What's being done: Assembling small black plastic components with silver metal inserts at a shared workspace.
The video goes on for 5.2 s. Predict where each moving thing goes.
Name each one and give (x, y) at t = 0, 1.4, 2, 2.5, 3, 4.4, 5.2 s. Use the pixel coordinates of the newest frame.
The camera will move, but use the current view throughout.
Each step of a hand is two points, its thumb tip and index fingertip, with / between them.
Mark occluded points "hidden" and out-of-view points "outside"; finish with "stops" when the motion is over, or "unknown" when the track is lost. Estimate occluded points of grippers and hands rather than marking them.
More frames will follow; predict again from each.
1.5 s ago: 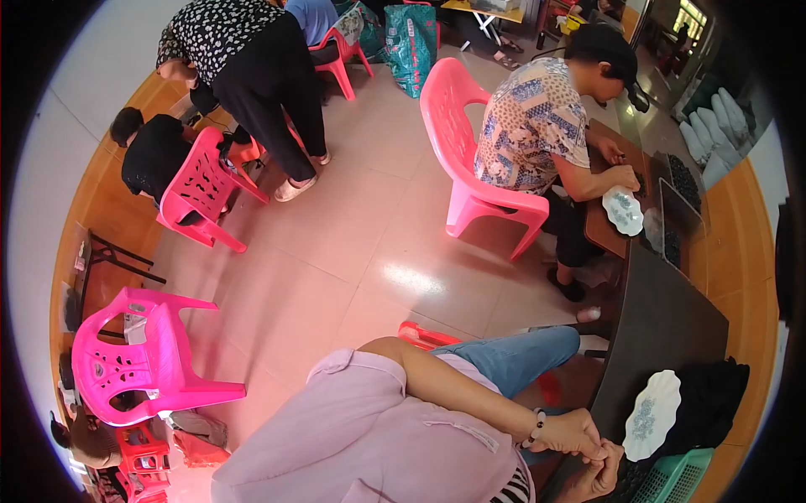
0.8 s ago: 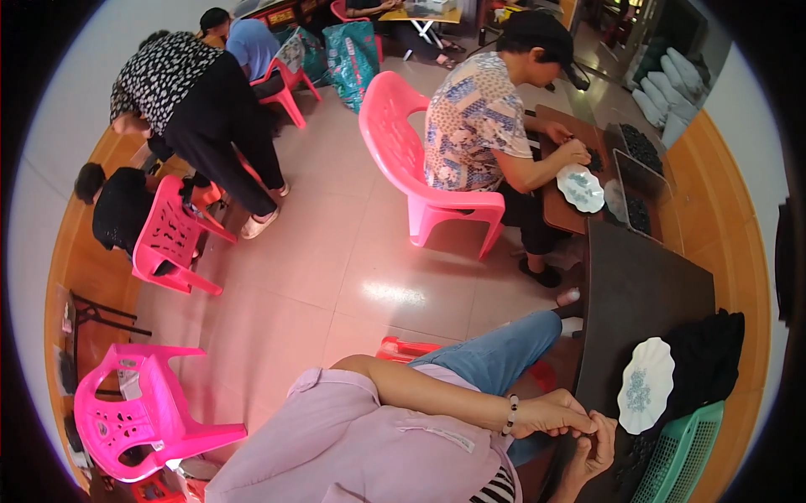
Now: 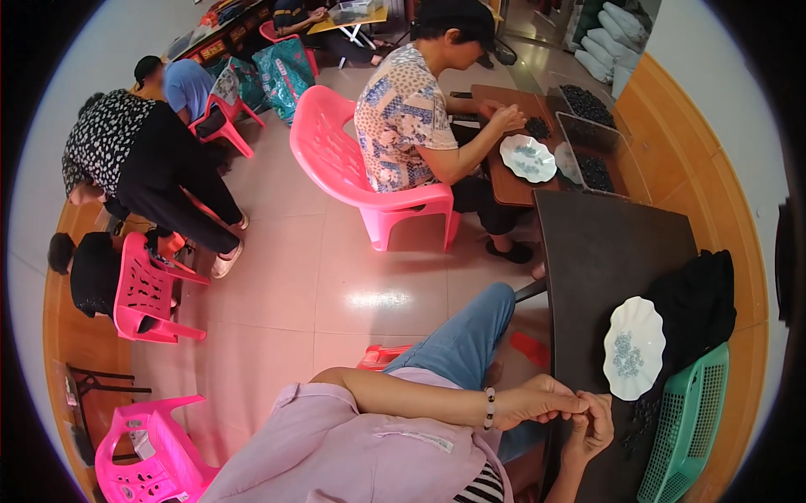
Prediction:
left hand: (585, 405)/(573, 419) (591, 402)/(588, 416) (589, 411)/(586, 422) (585, 407)/(583, 420) (588, 383)/(584, 390) (577, 388)/(576, 393) (581, 391)/(581, 395)
right hand: (577, 412)/(582, 396) (578, 426)/(605, 393) (574, 433)/(604, 401) (583, 427)/(604, 407) unknown

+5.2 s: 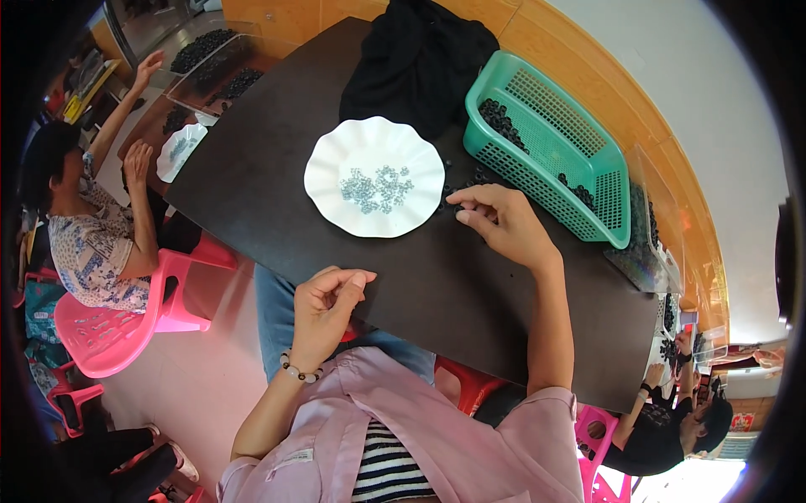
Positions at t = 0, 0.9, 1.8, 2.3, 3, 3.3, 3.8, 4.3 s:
small black plastic housing: hidden (392, 275) (356, 295) (352, 304) (342, 286) (343, 278) stops
left hand: (362, 279)/(371, 277) (376, 284)/(386, 271) (344, 296)/(363, 297) (332, 297)/(360, 291) (330, 287)/(349, 285) (331, 277)/(350, 279) stops
right hand: (468, 218)/(461, 204) (401, 271)/(381, 248) (365, 307)/(355, 286) (362, 312)/(352, 296) (435, 282)/(424, 247) (546, 244)/(552, 222) (511, 234)/(516, 214) (526, 225)/(525, 209)

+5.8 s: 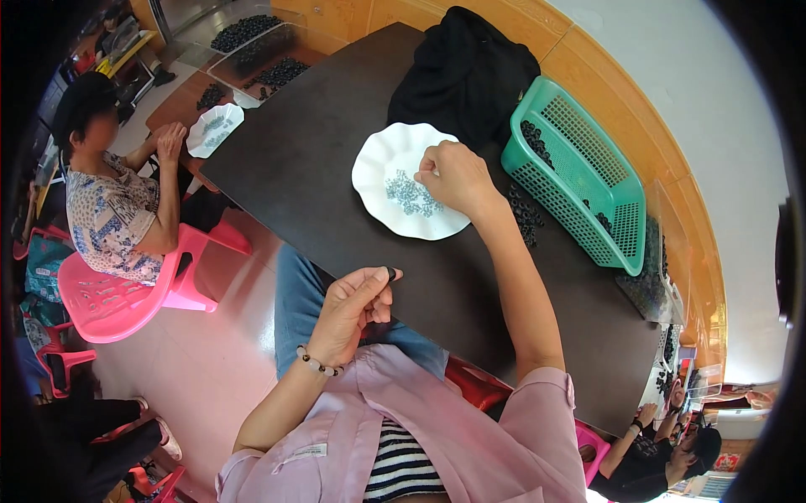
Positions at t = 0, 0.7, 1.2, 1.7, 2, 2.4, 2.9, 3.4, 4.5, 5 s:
small black plastic housing: (390, 273) (408, 276) (396, 282) (392, 282) (392, 280) (392, 283) (375, 291) (363, 283) (373, 286) (385, 291)
tiny silver metal insert: hidden (418, 265) (402, 281) (394, 281) (394, 282) (385, 282) (374, 283) (364, 283) (375, 286) (386, 293)
small black plastic cap: hidden hidden hidden hidden hidden hidden hidden hidden (542, 236) (460, 248)
left hand: (380, 271)/(397, 275) (395, 278)/(418, 279) (378, 280)/(403, 286) (378, 277)/(395, 288) (380, 279)/(393, 290) (381, 286)/(394, 294) (364, 295)/(379, 296) (352, 285)/(374, 284) (359, 285)/(380, 287) (370, 292)/(393, 290)
right hand: (424, 176)/(430, 174) (427, 255)/(415, 253) (412, 277)/(404, 270) (404, 280)/(394, 270) (402, 279)/(389, 254) (399, 282)/(384, 259) (383, 292)/(373, 273) (536, 235)/(535, 224) (546, 238)/(543, 230) (466, 255)/(451, 236)

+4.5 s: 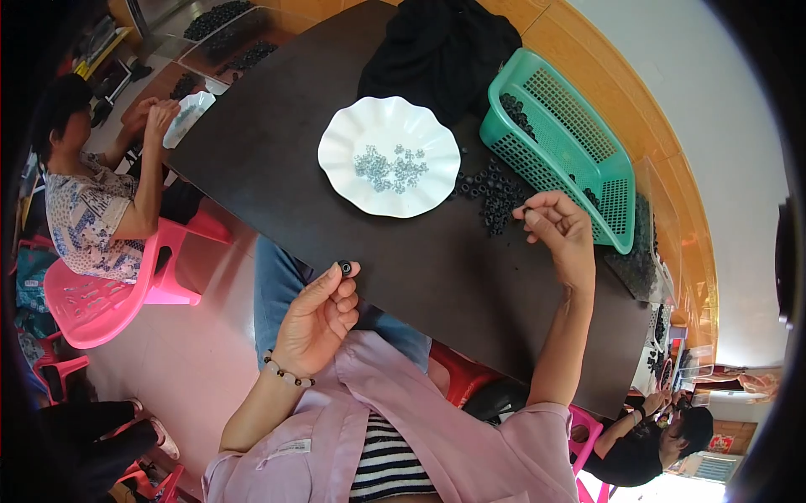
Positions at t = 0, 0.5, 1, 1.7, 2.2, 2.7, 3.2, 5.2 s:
small black plastic housing: (345, 268) (356, 273) (366, 271) (369, 274) (376, 286) (377, 287) (377, 285) (368, 303)
tiny silver metal insert: (346, 268) (357, 275) (367, 271) (370, 275) hidden hidden hidden hidden
small black plastic cap: (525, 210) (434, 223) (406, 251) (393, 261) (388, 290) (384, 288) (381, 286) (370, 303)
left hand: (329, 268)/(352, 269) (340, 274)/(365, 271) (351, 273)/(377, 270) (354, 274)/(379, 273) (360, 287)/(376, 293) (364, 287)/(378, 293) (365, 287)/(378, 289) (359, 300)/(371, 314)
right hand: (529, 212)/(526, 205) (441, 231)/(424, 210) (414, 255)/(406, 242) (398, 268)/(393, 243) (406, 293)/(392, 249) (407, 291)/(383, 252) (401, 289)/(381, 254) (370, 316)/(356, 293)

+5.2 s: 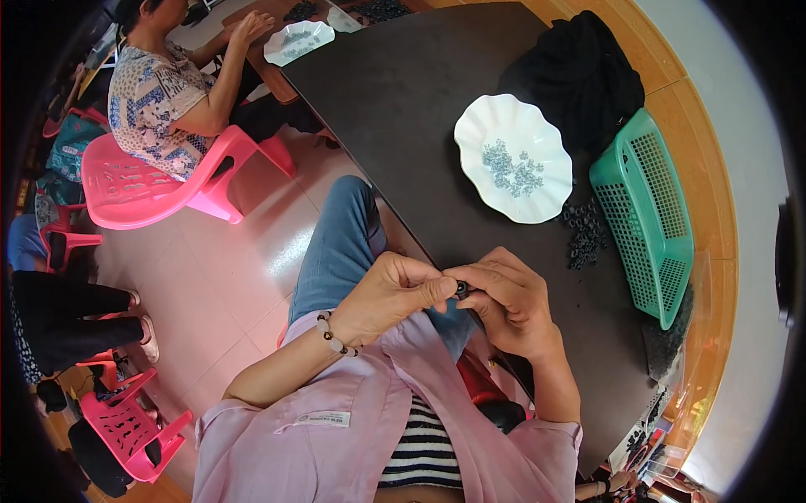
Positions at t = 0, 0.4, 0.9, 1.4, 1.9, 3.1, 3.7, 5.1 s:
left hand: (454, 283)/(454, 300) (452, 284)/(456, 302) (448, 280)/(455, 293) (451, 280)/(458, 293) (449, 271)/(455, 290) (444, 293)/(443, 307) (434, 292)/(431, 305) (451, 284)/(448, 299)
right hand: (458, 302)/(456, 275) (459, 299)/(456, 272) (457, 295)/(456, 271) (458, 294)/(456, 272) (457, 293)/(454, 265) (435, 303)/(428, 277) (426, 302)/(418, 278) (435, 301)/(436, 268)

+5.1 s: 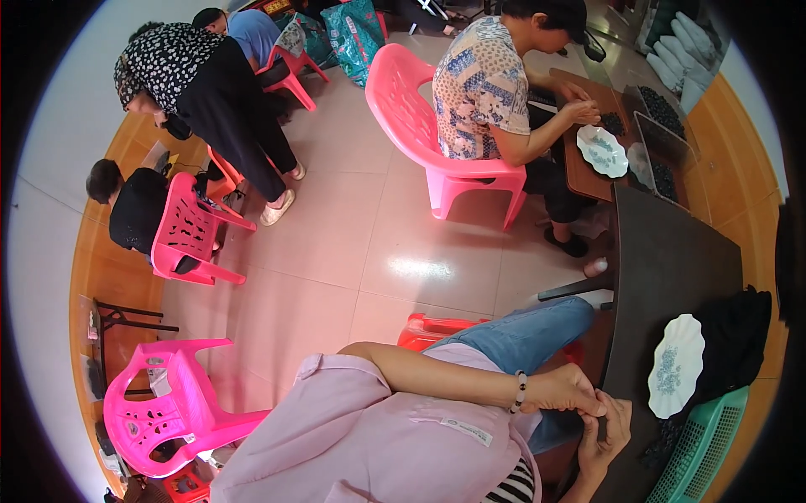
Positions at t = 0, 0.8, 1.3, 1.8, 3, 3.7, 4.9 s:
left hand: (601, 409)/(587, 417) (606, 406)/(590, 415) (607, 409)/(590, 417) (606, 411)/(587, 418) (620, 411)/(599, 419) (620, 419)/(599, 428) (619, 411)/(596, 419)
right hand: (587, 412)/(603, 394) (588, 413)/(604, 393) (591, 415)/(604, 394) (588, 417)/(603, 396) (599, 422)/(616, 398) stops

